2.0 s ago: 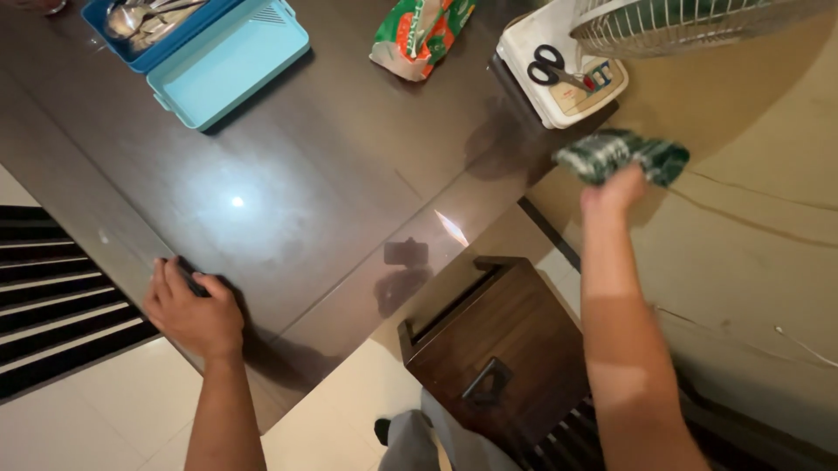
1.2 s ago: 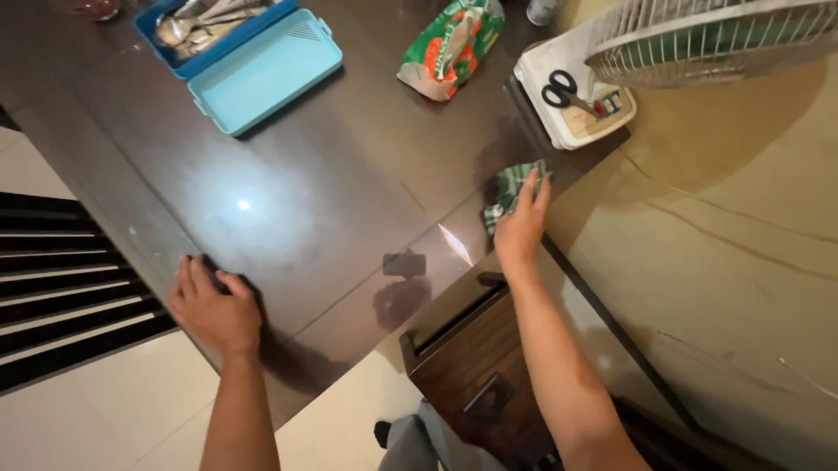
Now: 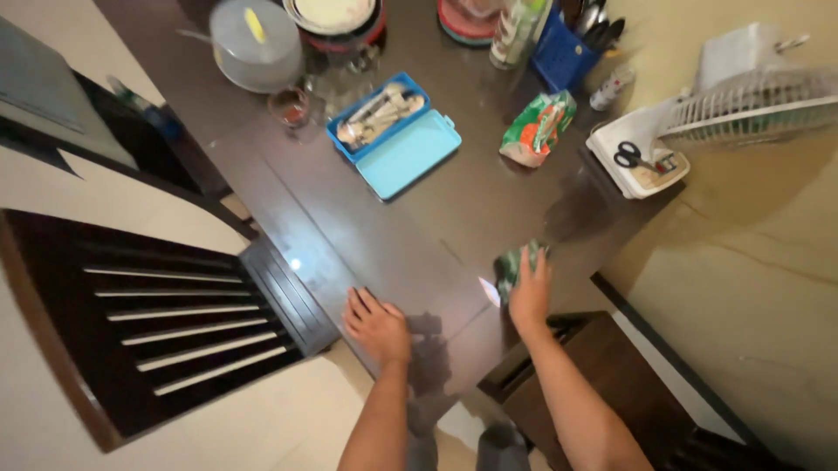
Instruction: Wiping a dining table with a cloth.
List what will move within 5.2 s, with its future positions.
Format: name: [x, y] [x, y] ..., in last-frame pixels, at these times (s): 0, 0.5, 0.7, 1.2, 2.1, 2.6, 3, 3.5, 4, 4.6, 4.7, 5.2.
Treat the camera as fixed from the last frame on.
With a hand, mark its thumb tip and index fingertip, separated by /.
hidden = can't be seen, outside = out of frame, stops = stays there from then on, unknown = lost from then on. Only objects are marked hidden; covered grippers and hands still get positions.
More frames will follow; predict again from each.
green plaid cloth: [520, 268] [482, 401] [471, 429] [434, 428] [451, 451] outside [388, 420] [373, 410] [377, 379] [259, 300] [249, 288] [192, 208]
left hand: [381, 302]/[359, 287] [366, 381]/[350, 354] [327, 470]/[333, 452] outside outside outside outside outside [4, 467]/[20, 454] outside outside outside
right hand: [523, 285]/[524, 246] [493, 422]/[477, 378] [491, 420]/[478, 390] [418, 458]/[404, 409] outside/[420, 430] outside [365, 444]/[356, 406] [341, 420]/[353, 380] [341, 372]/[372, 341] [229, 307]/[239, 273] [220, 288]/[237, 259] [168, 215]/[179, 187]

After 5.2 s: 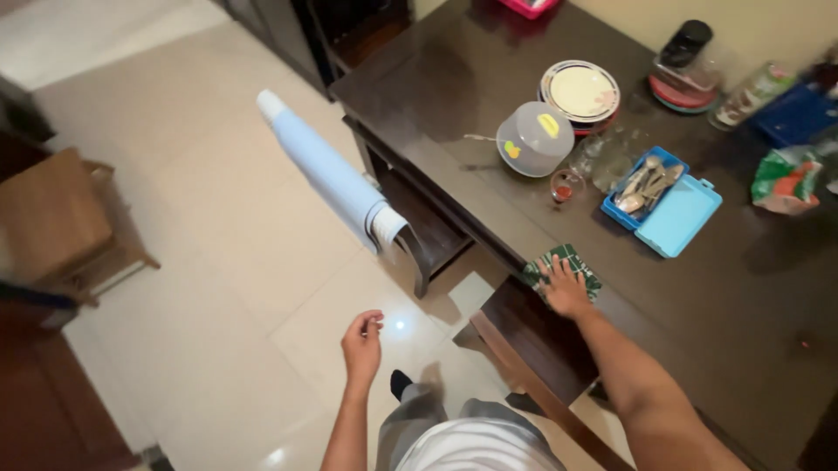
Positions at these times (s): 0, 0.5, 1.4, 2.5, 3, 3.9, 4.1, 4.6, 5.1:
green plaid cloth: [563, 273] [542, 249] [443, 149] [393, 93] [421, 62] [415, 16] [422, 26] [467, 17] [497, 8]
left hand: [373, 318]/[380, 313] [307, 223]/[315, 218] [326, 76]/[323, 81] [230, 1]/[236, 13] outside/[261, 1] [343, 10]/[350, 9] [370, 10]/[373, 4] [428, 1]/[424, 7] outside
right hand: [538, 283]/[537, 258] [519, 250]/[529, 231] [427, 170]/[422, 140] [371, 103]/[380, 84] [399, 71]/[412, 51] [391, 27]/[404, 4] [401, 35]/[416, 14] [448, 19]/[472, 8] [477, 10]/outside

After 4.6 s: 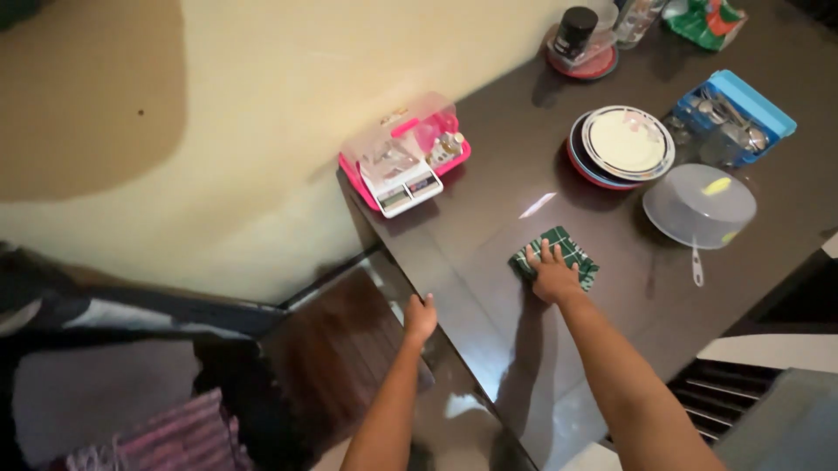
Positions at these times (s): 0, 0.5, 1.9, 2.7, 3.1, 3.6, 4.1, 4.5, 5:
green plaid cloth: [554, 259] [533, 216] [504, 119] [511, 102] [497, 106] [504, 97] [492, 90] [490, 78] [525, 77]
left hand: [430, 292]/[420, 298] [368, 211]/[381, 223] [364, 197]/[375, 215] [368, 210]/[377, 222] [380, 216]/[371, 224] [383, 211]/[371, 214] [374, 208]/[378, 222] [372, 199]/[379, 211] [375, 193]/[382, 205]
right hand: [540, 283]/[525, 246] [516, 240]/[508, 205] [475, 133]/[485, 105] [483, 107]/[495, 84] [486, 132]/[470, 105] [490, 119]/[478, 92] [482, 113]/[469, 96] [468, 102]/[470, 73] [499, 83]/[515, 60]

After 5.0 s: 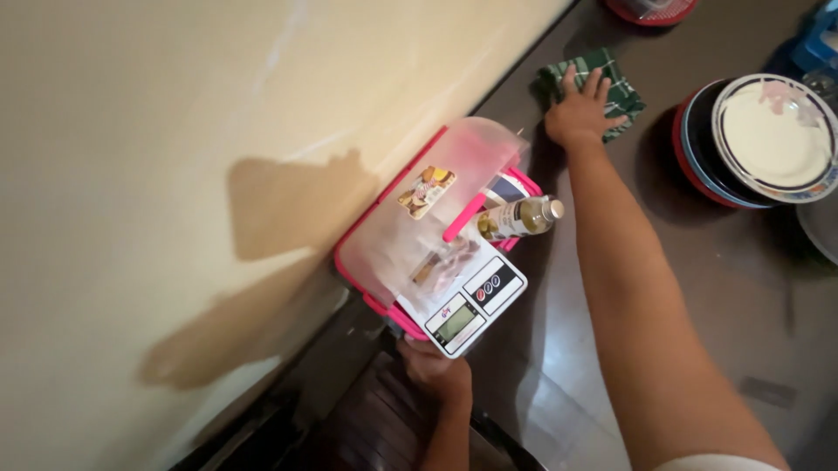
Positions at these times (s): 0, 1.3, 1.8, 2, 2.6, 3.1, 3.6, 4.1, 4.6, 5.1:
green plaid cloth: [592, 94] [576, 141] [556, 91] [595, 98] [570, 148] [593, 122] [661, 260] [590, 203] [720, 267] [649, 260]
right hand: [551, 105]/[571, 65] [538, 165]/[558, 119] [520, 116]/[533, 74] [559, 117]/[580, 74] [529, 174]/[551, 128] [555, 140]/[578, 101] [621, 277]/[646, 238] [551, 234]/[568, 186] [673, 274]/[708, 240] [601, 276]/[632, 235]

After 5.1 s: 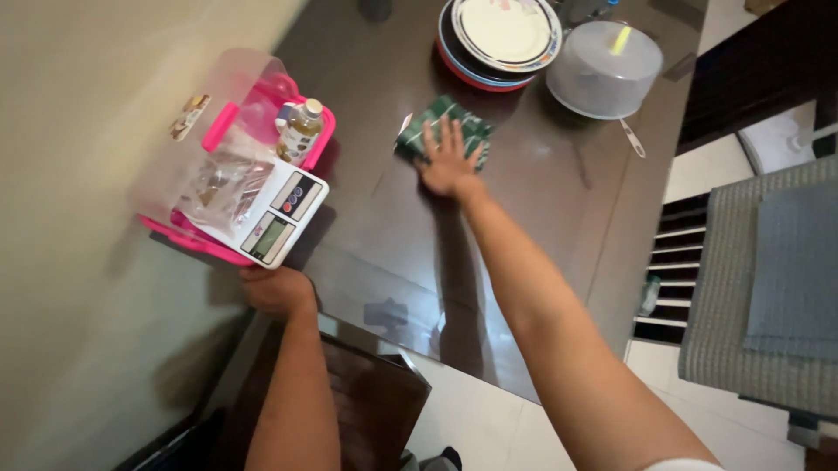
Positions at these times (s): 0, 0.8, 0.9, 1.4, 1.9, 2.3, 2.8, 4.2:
green plaid cloth: [445, 136] [421, 135] [387, 152] [462, 152] [398, 148] [522, 150] [420, 136] [533, 188]
left hand: [240, 267]/[265, 271] [241, 268]/[261, 272] [240, 268]/[260, 275] [238, 265]/[258, 275] [235, 267]/[260, 274] [235, 266]/[257, 275] [235, 271]/[253, 278] [272, 260]/[252, 270]
right hand: [414, 162]/[427, 121] [384, 158]/[403, 119] [353, 187]/[364, 141] [430, 180]/[439, 139] [371, 183]/[373, 142] [485, 166]/[501, 131] [397, 171]/[399, 129] [503, 211]/[514, 173]

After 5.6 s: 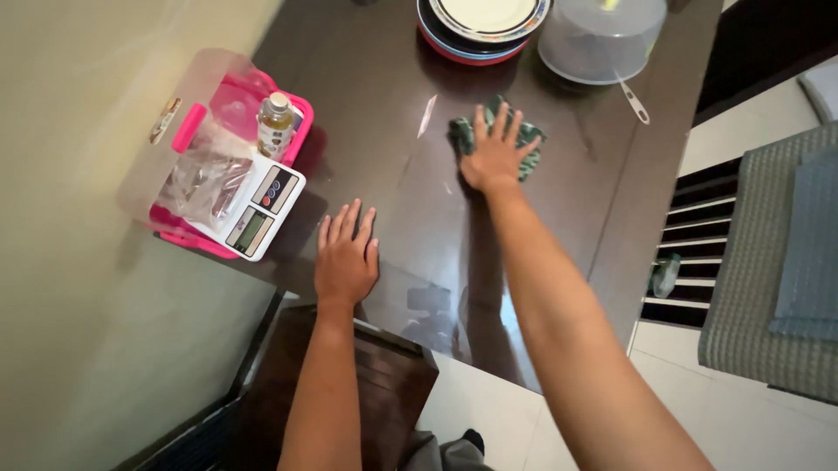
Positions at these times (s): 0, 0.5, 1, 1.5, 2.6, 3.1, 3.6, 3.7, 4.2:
green plaid cloth: [496, 139] [463, 166] [489, 128] [510, 153] [574, 149] [441, 188] [576, 151] [554, 136] [489, 184]
right hand: [463, 153]/[479, 105] [447, 201]/[437, 150] [460, 143]/[472, 95] [476, 166]/[489, 129] [536, 152]/[557, 112] [422, 225]/[415, 171] [536, 146]/[560, 116] [515, 142]/[540, 104] [471, 217]/[459, 171]

